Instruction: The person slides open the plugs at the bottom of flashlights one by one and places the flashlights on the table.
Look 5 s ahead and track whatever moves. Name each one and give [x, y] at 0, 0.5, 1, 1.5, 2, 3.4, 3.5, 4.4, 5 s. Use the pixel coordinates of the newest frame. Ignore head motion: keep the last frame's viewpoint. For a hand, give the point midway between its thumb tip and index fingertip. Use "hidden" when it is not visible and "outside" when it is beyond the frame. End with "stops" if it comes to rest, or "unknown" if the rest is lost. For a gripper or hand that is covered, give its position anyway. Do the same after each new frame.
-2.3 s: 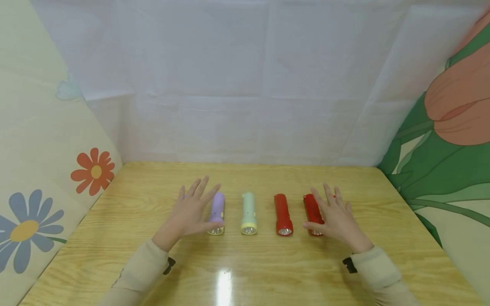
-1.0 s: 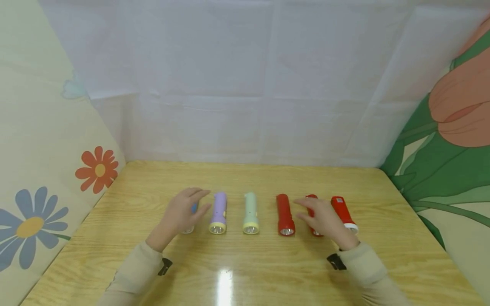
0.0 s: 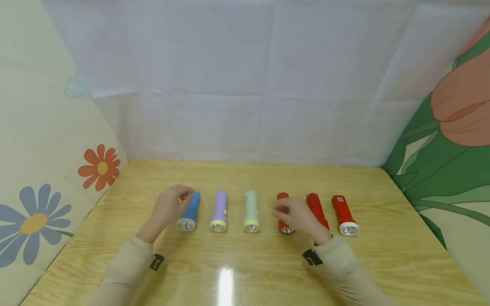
left hand: [193, 196] [187, 194] [184, 192] [184, 194] [183, 195] [183, 193] [185, 192] [190, 202] [190, 202]
right hand: [274, 214] [259, 215] [238, 218] [224, 218] [212, 216] [189, 217] stops

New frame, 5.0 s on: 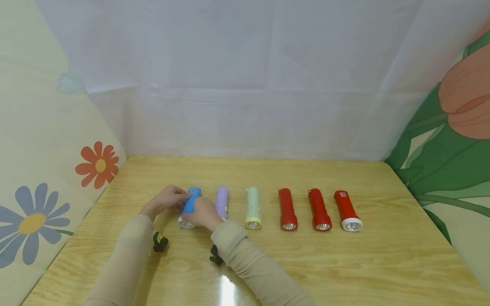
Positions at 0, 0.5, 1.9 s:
right hand: [186, 214] [187, 216] [199, 190]

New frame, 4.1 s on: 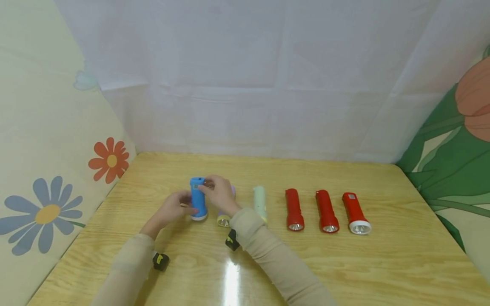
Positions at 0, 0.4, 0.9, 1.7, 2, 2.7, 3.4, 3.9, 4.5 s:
right hand: [200, 185] [200, 186] [198, 190] [196, 195] [196, 197] [196, 190] stops

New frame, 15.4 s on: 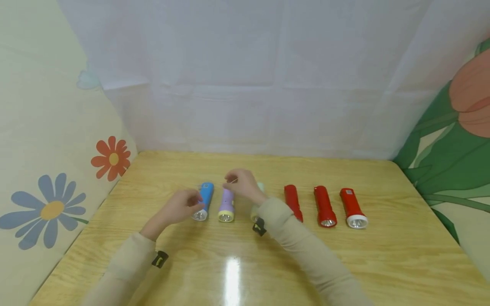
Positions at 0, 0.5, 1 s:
left hand: [204, 206] [210, 206] [217, 206]
right hand: [225, 183] [235, 183] [237, 181]

